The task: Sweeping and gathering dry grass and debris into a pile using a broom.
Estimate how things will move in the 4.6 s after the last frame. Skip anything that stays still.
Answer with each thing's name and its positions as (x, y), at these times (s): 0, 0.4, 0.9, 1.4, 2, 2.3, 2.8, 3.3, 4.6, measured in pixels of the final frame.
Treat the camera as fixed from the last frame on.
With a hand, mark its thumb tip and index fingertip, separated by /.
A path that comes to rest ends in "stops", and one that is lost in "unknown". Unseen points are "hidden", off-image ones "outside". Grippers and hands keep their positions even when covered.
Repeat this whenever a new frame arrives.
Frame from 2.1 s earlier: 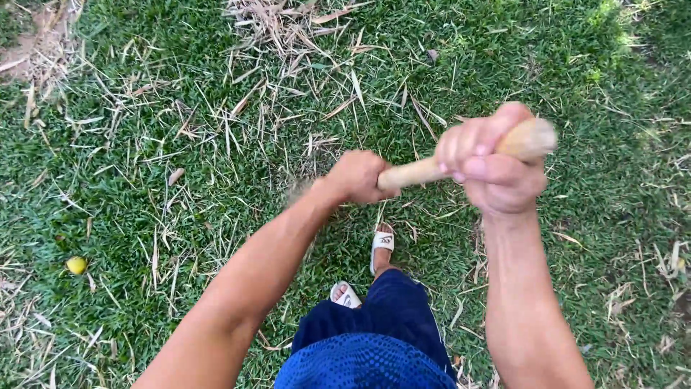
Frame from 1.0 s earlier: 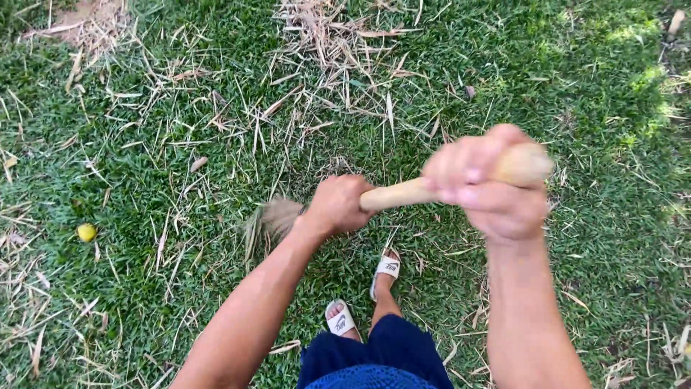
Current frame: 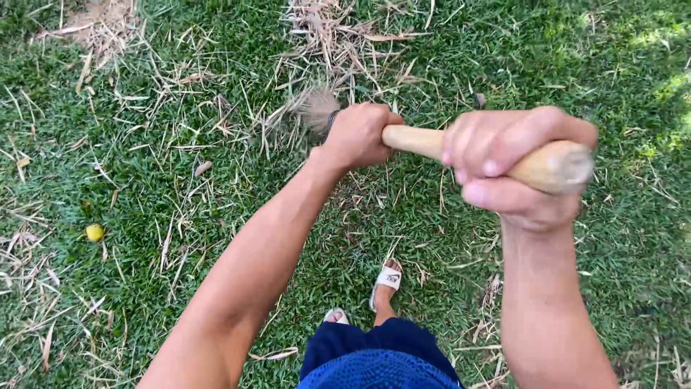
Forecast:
wooden-handled straw broom: (394, 136) (361, 180) (266, 138) (212, 211) (125, 180) (79, 176) (50, 171) outside outside
left hand: (399, 150)/(399, 138) (371, 203)/(361, 189) (294, 150)/(289, 143) (252, 223)/(247, 219) (189, 188)/(187, 184) (158, 174)/(157, 168) (120, 175)/(121, 173) (84, 49)/(77, 48) (58, 20)/(61, 18)
right hand: (480, 185)/(504, 164) (482, 83)/(493, 76) (351, 135)/(362, 106) (201, 131)/(203, 117) (93, 69)/(105, 60) outside outside outside outside

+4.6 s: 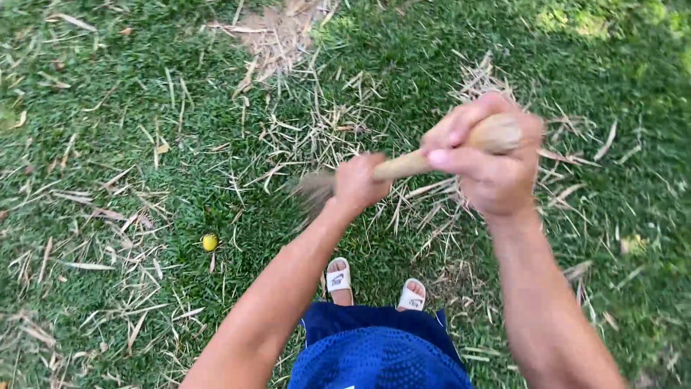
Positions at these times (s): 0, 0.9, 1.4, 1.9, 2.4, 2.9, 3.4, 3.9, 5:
wooden-handled straw broom: (382, 171) (455, 192) (421, 170) (332, 126) outside outside outside outside outside
left hand: (385, 178)/(385, 173) (456, 207)/(458, 195) (423, 188)/(430, 157) (333, 147)/(332, 139) (432, 3)/outside (418, 36)/(416, 29) outside outside outside
right hand: (442, 152)/(461, 141) (558, 178)/(588, 175) (619, 166)/(644, 160) (374, 98)/(386, 88) outside outside outside outside outside

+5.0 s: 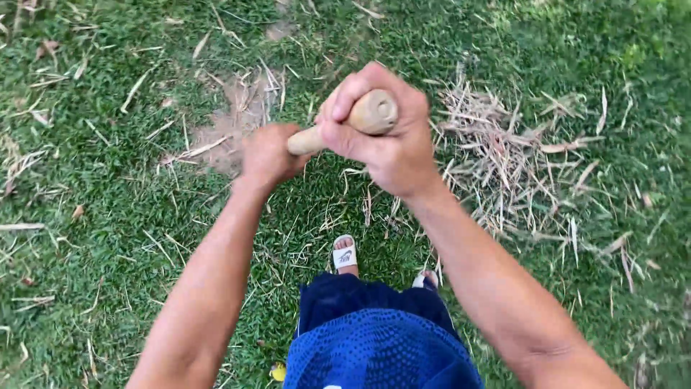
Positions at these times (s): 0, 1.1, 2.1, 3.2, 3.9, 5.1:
wooden-handled straw broom: (298, 144) (542, 104) (598, 177) outside outside outside
pile of dry grass and leaves: (491, 140) (567, 160) (656, 139) outside outside outside
left hand: (314, 149)/(304, 137) (499, 127)/(484, 108) (546, 190)/(530, 171) (635, 215)/(637, 198) (633, 237)/(624, 229) outside
right hand: (320, 128)/(345, 119) (640, 86)/(680, 83) outside outside outside outside

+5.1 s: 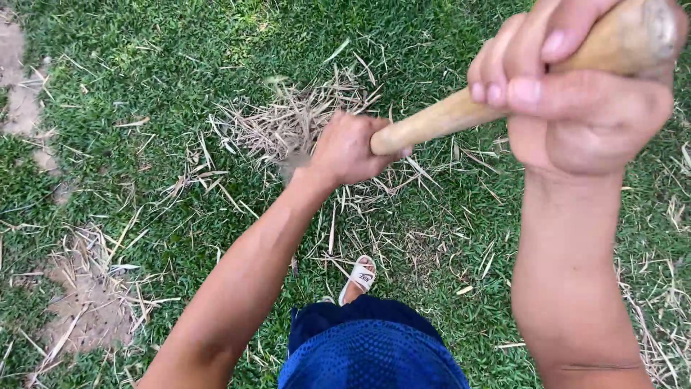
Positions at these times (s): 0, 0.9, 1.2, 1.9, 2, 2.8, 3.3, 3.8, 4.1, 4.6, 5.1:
wooden-handled straw broom: (384, 142) (479, 117) (505, 155) (617, 87) (606, 107) (580, 93) (476, 70) (218, 81) (172, 13) outside outside
pile of dry grass and leaves: (294, 124) (388, 123) (476, 92) (445, 98) (422, 100) (422, 100) (371, 98) (271, 81) (233, 62) (208, 19) (182, 6)
left hand: (409, 153)/(394, 142) (479, 130)/(467, 117) (498, 169)/(478, 159) (603, 110)/(586, 91) (582, 133)/(571, 114) (549, 113)/(546, 99) (451, 92)/(450, 74) (240, 111)/(238, 101) (230, 53)/(227, 43) (137, 20)/(136, 17) (126, 51)/(117, 45)
right hand: (523, 87)/(551, 67) (690, 81)/outside (643, 40)/(656, 27) outside outside outside outside outside outside outside outside

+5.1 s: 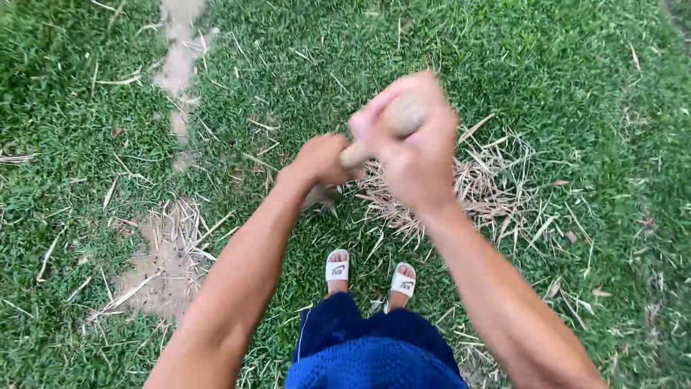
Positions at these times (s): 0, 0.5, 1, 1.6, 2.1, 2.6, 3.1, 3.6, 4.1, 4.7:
wooden-handled straw broom: (351, 157) (429, 142) (562, 195) outside outside outside outside outside outside outside
pile of dry grass and leaves: (448, 192) (449, 188) (516, 203) (659, 207) outside outside outside outside outside outside
left hand: (361, 187)/(351, 169) (434, 172)/(444, 145) (536, 207)/(538, 196) outside outside outside outside outside outside outside
right hand: (363, 127)/(381, 130) (648, 31)/(663, 42) (671, 179)/outside outside outside outside outside outside outside outside

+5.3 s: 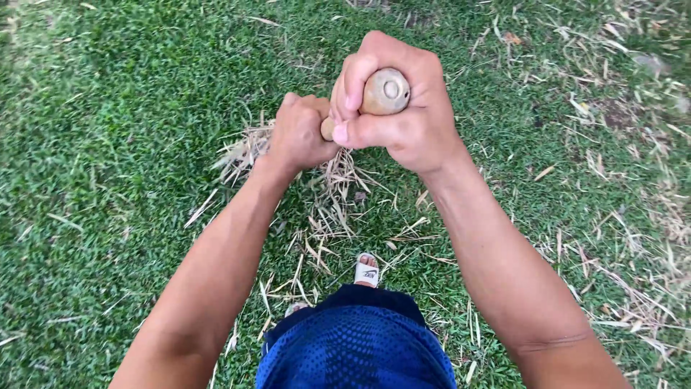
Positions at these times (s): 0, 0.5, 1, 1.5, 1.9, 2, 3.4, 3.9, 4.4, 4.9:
wooden-handled straw broom: (330, 129) (320, 167) (358, 138) (343, 101) (332, 135) (342, 108) (19, 230) (117, 193) (101, 184) (131, 120)
pile of dry grass and leaves: (289, 157) (288, 139) (308, 143) (337, 140) (304, 118) (302, 112) (4, 187) (88, 162) (29, 144) (38, 122)
left hand: (349, 132)/(338, 128) (326, 178)/(322, 165) (363, 139)/(353, 141) (347, 118)/(339, 111) (338, 152)/(325, 147) (348, 120)/(339, 118) (117, 220)/(117, 201) (180, 183)/(168, 183) (158, 193)/(156, 178) (200, 133)/(189, 122)
right hand: (336, 130)/(360, 108) (391, 97)/(413, 58) (387, 125)/(407, 109) (409, 23)/outside (351, 101)/(369, 73) (376, 102)/(401, 75) outside (48, 232)/(53, 213) (69, 124)/(87, 101) (33, 152)/(43, 133)

